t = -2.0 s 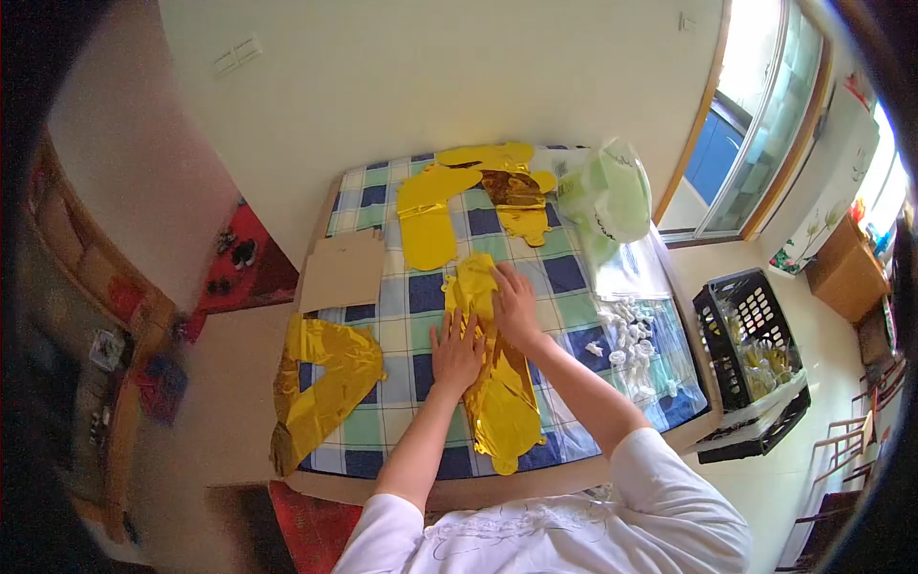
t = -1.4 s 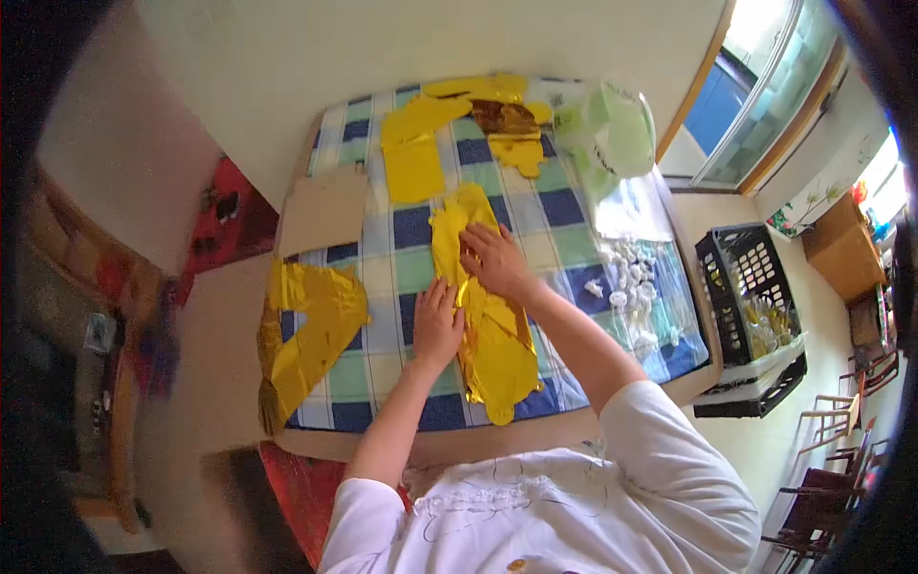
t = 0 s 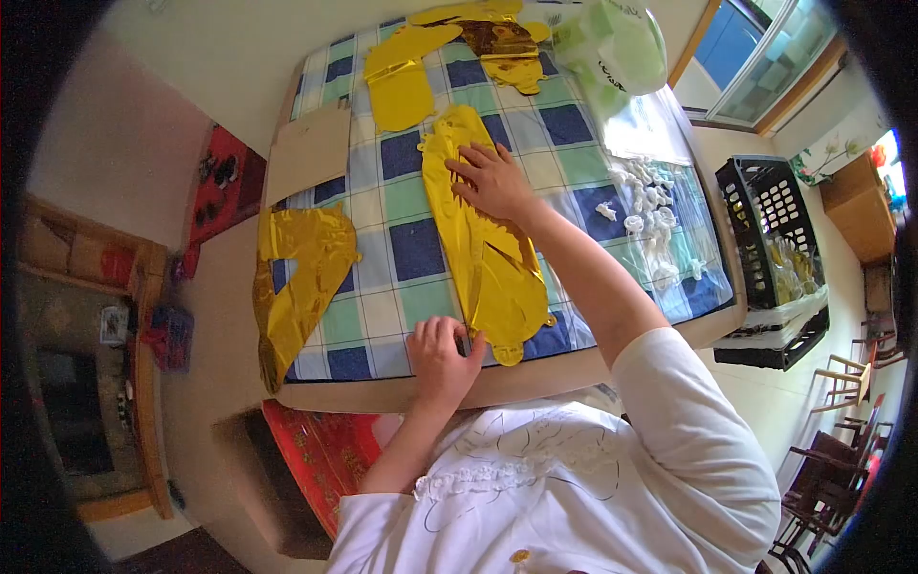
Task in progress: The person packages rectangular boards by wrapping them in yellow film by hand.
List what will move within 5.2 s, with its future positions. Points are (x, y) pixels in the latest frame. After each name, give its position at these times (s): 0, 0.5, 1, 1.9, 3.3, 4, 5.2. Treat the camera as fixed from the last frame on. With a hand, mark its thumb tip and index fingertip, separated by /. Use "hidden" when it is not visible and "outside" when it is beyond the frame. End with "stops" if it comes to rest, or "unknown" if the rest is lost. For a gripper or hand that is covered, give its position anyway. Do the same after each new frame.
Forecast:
gold foil balloon: (483, 240) (484, 238) (485, 235) (482, 235) (480, 228) stops
left hand: (475, 337)/(462, 335) (455, 330)/(453, 327) (472, 332)/(471, 318) (434, 216)/(436, 197) (467, 215)/(450, 182) (468, 218)/(448, 188) (372, 176)/(364, 152)
right hand: (456, 187)/(451, 162) (457, 186)/(452, 160) (457, 186)/(451, 160) (459, 186)/(452, 160) (458, 185)/(451, 159) (480, 136)/(475, 127) (486, 170)/(479, 152)

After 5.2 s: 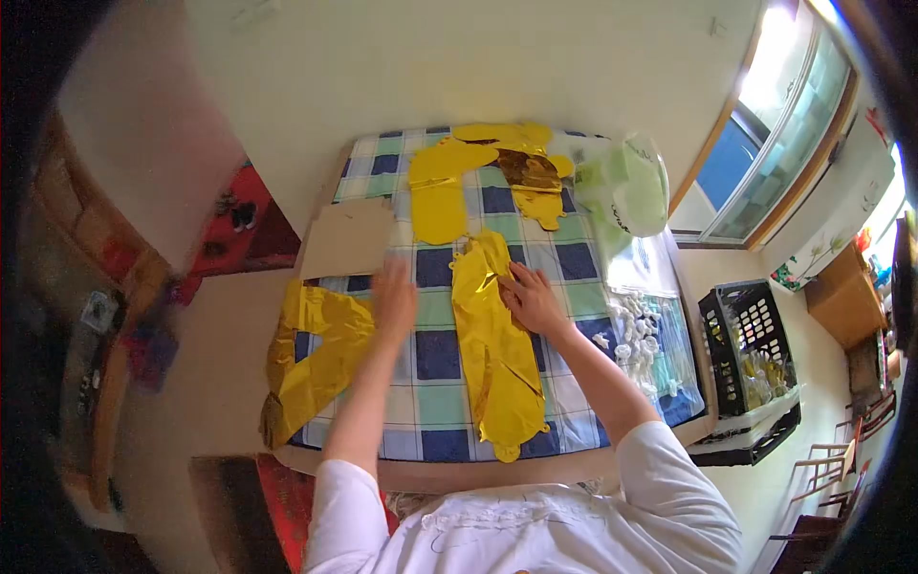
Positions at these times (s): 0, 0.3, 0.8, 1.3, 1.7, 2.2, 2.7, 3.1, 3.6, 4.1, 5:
gold foil balloon: (495, 344) (495, 344) (495, 344) (495, 344) (495, 344) (495, 344) (495, 344) (484, 283) (494, 282) (508, 377) (513, 367)
brown cardboard sheet: (349, 238) (347, 237) (347, 238) (442, 301) (496, 361) (495, 363) (492, 354) (497, 357) (497, 358) (450, 340) (535, 328)
left hand: (410, 283)/(407, 260) (357, 272)/(359, 263) (357, 266)/(352, 266) (464, 344)/(474, 329) (487, 392)/(488, 359) (487, 393)/(483, 363) (496, 378)/(494, 350) (496, 377)/(496, 349) (495, 383)/(494, 352) (493, 387)/(488, 351) (490, 350)/(487, 323)
right hand: (506, 296)/(502, 279) (506, 293)/(502, 277) (506, 294)/(503, 277) (509, 295)/(505, 278) (508, 293)/(501, 278) (527, 327)/(516, 311) (528, 350)/(520, 330) (500, 289)/(516, 274) (519, 302)/(513, 293) (495, 327)/(487, 308) (530, 344)/(526, 334)

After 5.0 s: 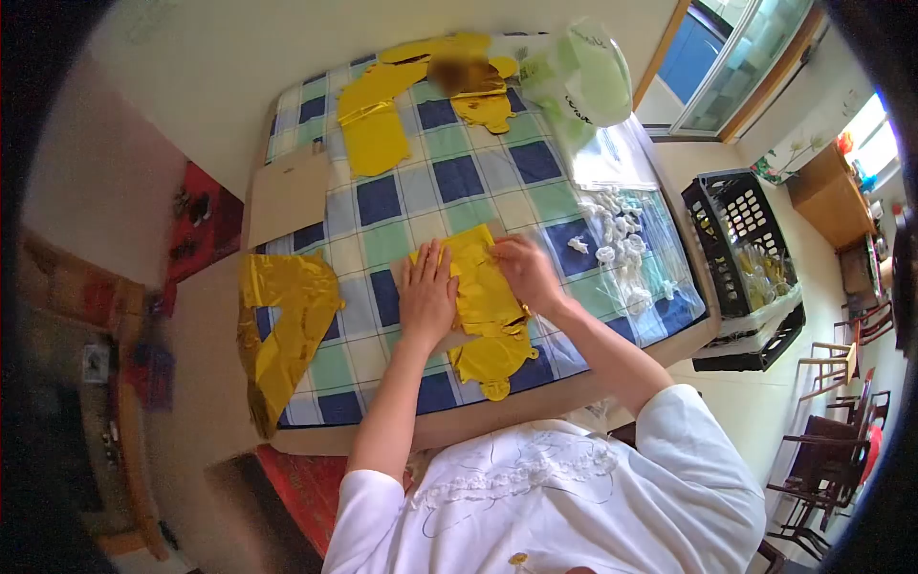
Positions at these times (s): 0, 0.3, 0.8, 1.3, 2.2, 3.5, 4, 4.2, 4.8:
gold foil balloon: (480, 294) (482, 296) (480, 297) (481, 296) (463, 241) (463, 254) stops
brown cardboard sheet: (466, 294) (466, 294) (466, 294) (511, 274) (499, 288) (492, 359) stops
left hand: (455, 278)/(446, 249) (453, 278)/(444, 248) (454, 277)/(445, 247) (456, 277)/(445, 248) (439, 238)/(428, 213) (436, 236)/(427, 211) unknown
right hand: (497, 263)/(491, 253) (502, 276)/(511, 262) (500, 274)/(508, 259) (524, 312)/(532, 299) (544, 295)/(539, 295) (486, 231)/(492, 224) (486, 239)/(485, 217) (487, 242)/(464, 211) (487, 244)/(465, 213)

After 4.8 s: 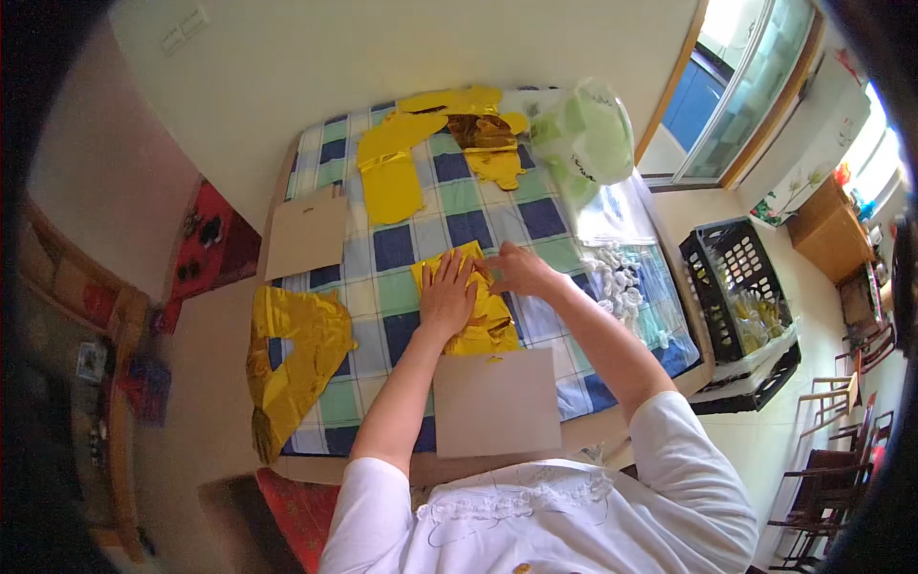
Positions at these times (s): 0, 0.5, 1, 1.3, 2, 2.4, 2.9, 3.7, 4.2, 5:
gold foil balloon: (478, 304) (469, 303) (460, 302) (462, 304) (463, 302) (465, 301) (464, 301) (464, 302) (456, 279) (460, 280)
brown cardboard sheet: (496, 403) (496, 403) (496, 403) (496, 403) (496, 403) (496, 403) (496, 403) (497, 412) (494, 359) (486, 359)
right hand: (495, 295)/(476, 265) (509, 304)/(494, 272) (482, 281)/(474, 258) (483, 283)/(473, 257) (483, 283)/(474, 256) (483, 282)/(474, 256) (483, 282)/(473, 258) (532, 367)/(535, 346) (505, 304)/(505, 285) (475, 364)/(460, 339)

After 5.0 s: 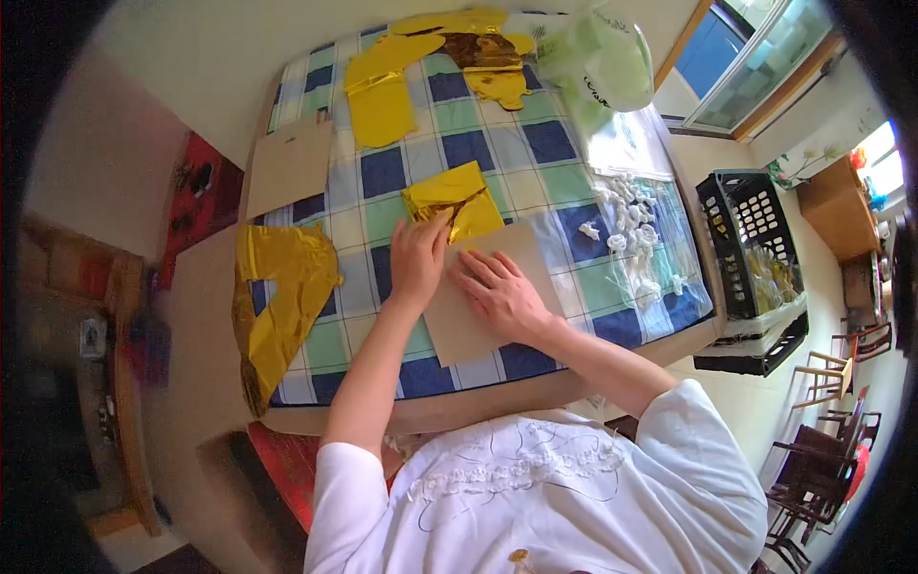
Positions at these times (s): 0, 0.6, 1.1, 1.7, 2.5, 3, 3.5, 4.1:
gold foil balloon: (456, 205) (454, 205) (452, 203) (470, 223) (484, 272) (484, 273) (482, 285) (471, 278)
brown cardboard sheet: (485, 294) (486, 292) (484, 292) (485, 291) (501, 321) (500, 321) (490, 329) (483, 323)
left hand: (445, 234)/(444, 217) (435, 227)/(390, 201) (435, 228)/(422, 220) (437, 245)/(434, 233) (493, 284)/(492, 249) (499, 288)/(500, 253) (483, 272)/(478, 245) (415, 248)/(409, 249)
right hand: (473, 300)/(456, 272) (478, 299)/(470, 270) (493, 306)/(478, 282) (514, 296)/(494, 271) (538, 286)/(525, 256) (514, 221)/(521, 215) (479, 245)/(472, 230) (474, 266)/(465, 245)

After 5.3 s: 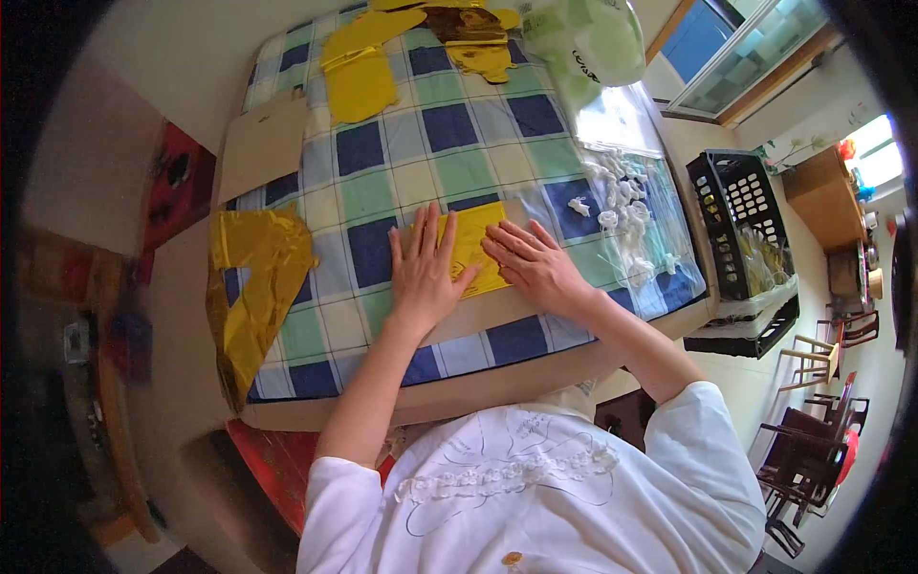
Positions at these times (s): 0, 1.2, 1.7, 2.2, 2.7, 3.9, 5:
brown cardboard sheet: (480, 304) (480, 304) (489, 297) (489, 298) (489, 299) (488, 298) (538, 304)
left hand: (471, 267)/(450, 214) (466, 237)/(447, 198) (467, 239)/(449, 198) (462, 240)/(448, 198) (467, 242)/(454, 201) (470, 243)/(461, 200) (477, 246)/(467, 203)
right hand: (505, 273)/(485, 244) (516, 189)/(510, 172) (502, 203)/(494, 189) (510, 204)/(508, 203) (508, 205)/(500, 200) (499, 206)/(501, 200) (593, 244)/(590, 238)

